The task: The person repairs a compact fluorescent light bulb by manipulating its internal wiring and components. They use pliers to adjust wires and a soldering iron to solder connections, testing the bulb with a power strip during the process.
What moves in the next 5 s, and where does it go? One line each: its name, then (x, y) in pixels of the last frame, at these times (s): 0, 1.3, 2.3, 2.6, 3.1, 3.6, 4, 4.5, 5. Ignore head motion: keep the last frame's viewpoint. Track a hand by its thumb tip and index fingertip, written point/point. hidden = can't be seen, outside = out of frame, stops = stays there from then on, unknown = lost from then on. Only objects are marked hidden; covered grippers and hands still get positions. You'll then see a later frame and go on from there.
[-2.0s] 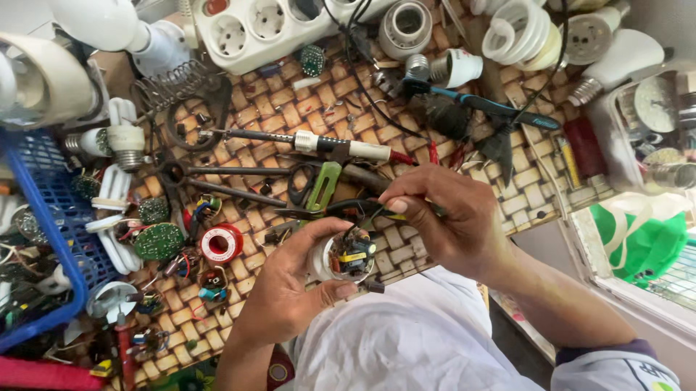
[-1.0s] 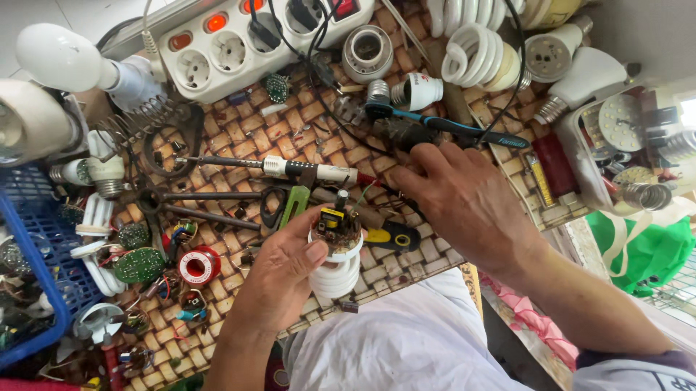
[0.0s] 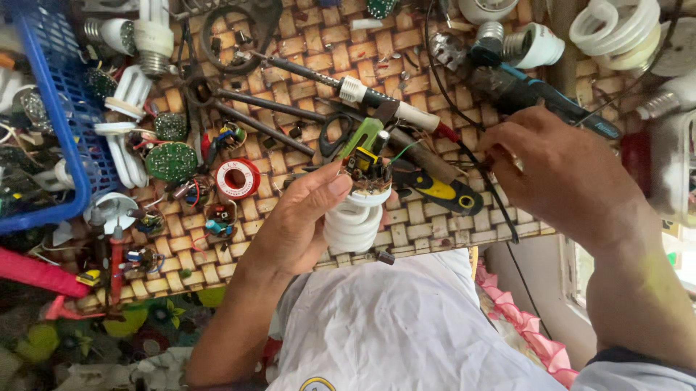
white spiral CFL bulb with exposed circuit board: (358, 203) (340, 223) (346, 222) (347, 220) (352, 219) (369, 213) (372, 211) (377, 220) (378, 218)
black power cord with red alligator clips: (478, 136) (500, 170) (451, 169) (442, 160) (460, 140) (465, 139) (468, 133) (479, 129) (487, 129)
left hand: (345, 183)/(377, 182) (320, 193)/(371, 202) (318, 196)/(385, 202) (326, 180)/(392, 195) (331, 181)/(392, 194) (350, 202)/(386, 172) (358, 207)/(386, 174) (357, 216)/(391, 185) (365, 213)/(394, 182)
right hand: (493, 160)/(483, 146) (512, 172)/(504, 148) (435, 205)/(425, 180) (434, 201)/(423, 177) (438, 193)/(422, 168) (439, 191)/(432, 173) (446, 181)/(441, 164) (448, 171)/(446, 163) (456, 177)/(450, 168)

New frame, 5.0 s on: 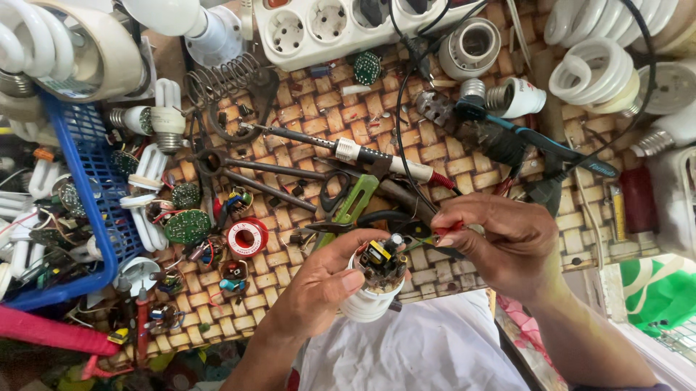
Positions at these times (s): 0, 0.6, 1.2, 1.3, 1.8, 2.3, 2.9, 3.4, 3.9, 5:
white spiral CFL bulb with exposed circuit board: (374, 278) (369, 281) (370, 287) (373, 286) (375, 283) (374, 282) (374, 280) (371, 276) (355, 246) (368, 244)
black power cord with red alligator clips: (448, 228) (440, 232) (435, 247) (436, 247) (437, 245) (436, 242) (438, 239) (435, 233) (425, 190) (434, 180)
left hand: (359, 277)/(390, 238) (352, 283)/(386, 243) (360, 291)/(390, 255) (364, 288)/(389, 252) (367, 286)/(391, 252) (365, 283)/(390, 249) (367, 282)/(391, 247) (363, 273)/(385, 239) (345, 229)/(367, 208) (383, 273)/(377, 208)
right hand: (444, 238)/(439, 227) (447, 243)/(430, 214) (439, 252)/(420, 237) (442, 246)/(421, 234) (439, 241)/(423, 231) (437, 241)/(423, 231) (434, 237)/(424, 235) (431, 233)/(410, 215) (604, 150)/(598, 138) (652, 170)/(665, 152)

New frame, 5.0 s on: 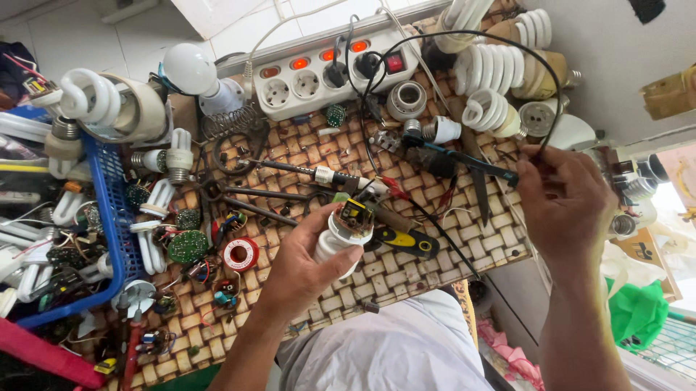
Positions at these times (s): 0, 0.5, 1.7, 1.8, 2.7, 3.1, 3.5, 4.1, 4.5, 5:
white spiral CFL bulb with exposed circuit board: (346, 234) (259, 213) (252, 216) (252, 215) (256, 218) (259, 220) (249, 223) (256, 225) (256, 229) (274, 243)
black power cord with red alligator clips: (393, 188) (266, 143) (292, 137) (293, 136) (299, 139) (298, 141) (291, 143) (299, 149) (288, 155) (284, 185)
left hand: (358, 252)/(351, 209) (284, 234)/(274, 206) (278, 229)/(251, 198) (278, 229)/(255, 202) (280, 231)/(245, 198) (281, 230)/(242, 199) (274, 227)/(229, 203) (273, 232)/(237, 206) (279, 234)/(240, 208) (298, 257)/(265, 220)
right hand: (530, 161)/(533, 149) (333, 78)/(338, 60) (291, 76)/(306, 69) (291, 78)/(306, 67) (291, 80)/(307, 70) (290, 80)/(303, 75) (295, 79)/(308, 77) (295, 75)/(308, 72) (289, 50)/(296, 49) (283, 164)/(274, 163)

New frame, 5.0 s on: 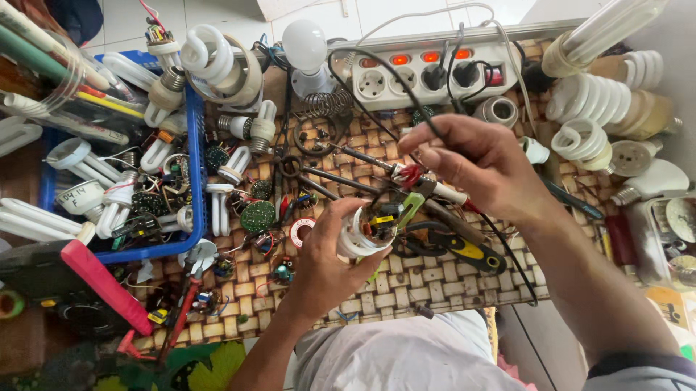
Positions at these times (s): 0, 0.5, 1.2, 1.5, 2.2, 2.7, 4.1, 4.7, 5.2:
white spiral CFL bulb with exposed circuit board: (368, 229) (382, 251) (393, 247) (393, 247) (400, 255) (364, 246) (363, 262) (355, 256) (355, 250)
black power cord with red alligator clips: (410, 174) (431, 197) (446, 209) (449, 208) (458, 215) (551, 155) (606, 184) stops
black-handled needle-nose pliers: (419, 230) (419, 230) (419, 230) (419, 230) (419, 230) (419, 230) (452, 198) (427, 218) (394, 237)
left hand: (387, 248)/(365, 205) (404, 274)/(391, 219) (424, 268)/(406, 217) (424, 266)/(403, 218) (432, 269)/(415, 226) (393, 259)/(367, 215) (379, 295)/(361, 234) (375, 273)/(354, 227) (382, 249)/(351, 224)
right hand: (419, 154)/(400, 151) (444, 206)/(427, 194) (457, 203)/(455, 195) (465, 208)/(466, 206) (464, 216)/(469, 204) (550, 162)/(549, 146) (473, 200)/(469, 190) (439, 231)/(443, 229) (415, 243)/(432, 237)

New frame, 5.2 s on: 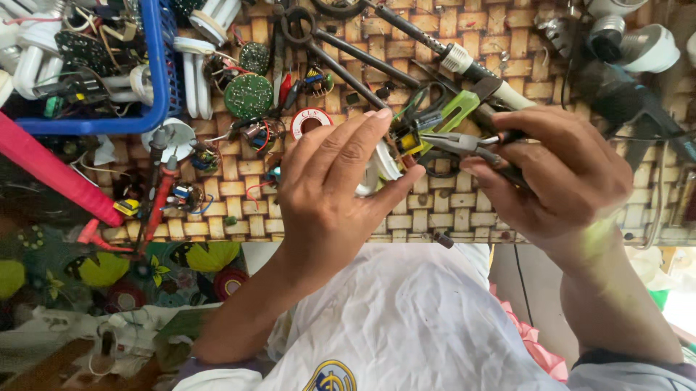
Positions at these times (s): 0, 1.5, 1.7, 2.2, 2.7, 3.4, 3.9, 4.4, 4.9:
white spiral CFL bulb with exposed circuit board: (383, 159) (389, 176) (387, 181) (391, 179) (391, 175) (370, 147) (368, 122) (379, 134) (382, 132)
black-handled needle-nose pliers: (476, 147) (455, 176) (450, 176) (447, 169) (460, 172) (454, 194) (414, 142) (409, 120) (430, 123)
left hand: (421, 161)/(385, 119) (418, 179)/(393, 137) (423, 193)/(393, 141) (421, 187)/(396, 141) (419, 181)/(402, 140) (407, 150)/(388, 105) (401, 123)/(371, 80) (410, 137)/(383, 91) (411, 135)/(383, 94)
right hand: (470, 159)/(493, 155) (459, 178)/(495, 184) (470, 177)/(493, 174) (462, 176)/(493, 177) (469, 179)/(497, 184) (462, 164)/(463, 191) (448, 151)/(471, 174) (446, 142)/(478, 165) (452, 156)/(486, 180)

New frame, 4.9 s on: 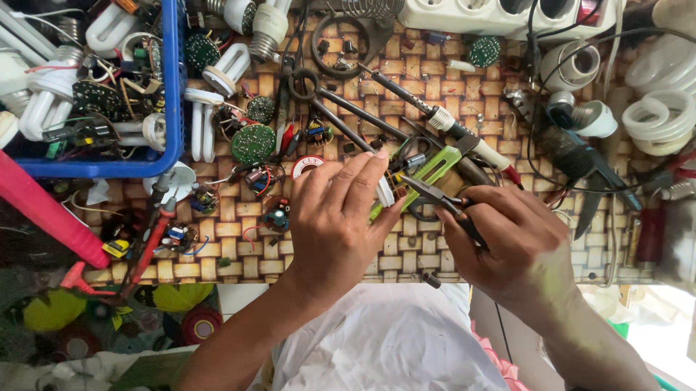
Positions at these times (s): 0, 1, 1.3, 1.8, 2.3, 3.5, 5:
white spiral CFL bulb with exposed circuit board: (382, 188) (383, 192) (383, 198) (386, 199) (385, 200) (388, 203) (391, 198)
black-handled needle-nose pliers: (444, 202) (448, 203) (459, 202) (446, 210) (450, 211) (455, 225) (451, 211)
left hand: (408, 192)/(384, 155) (408, 193)/(386, 160) (412, 196)/(385, 164) (414, 202)/(388, 168) (412, 206)/(389, 169) (408, 213)/(397, 176) (406, 202)/(386, 164)
right hand: (444, 210)/(474, 232) (445, 210)/(475, 227) (460, 211)/(474, 220) (449, 221)/(464, 221) (451, 224)/(479, 223) (459, 238)/(492, 242) (458, 221)/(484, 225)

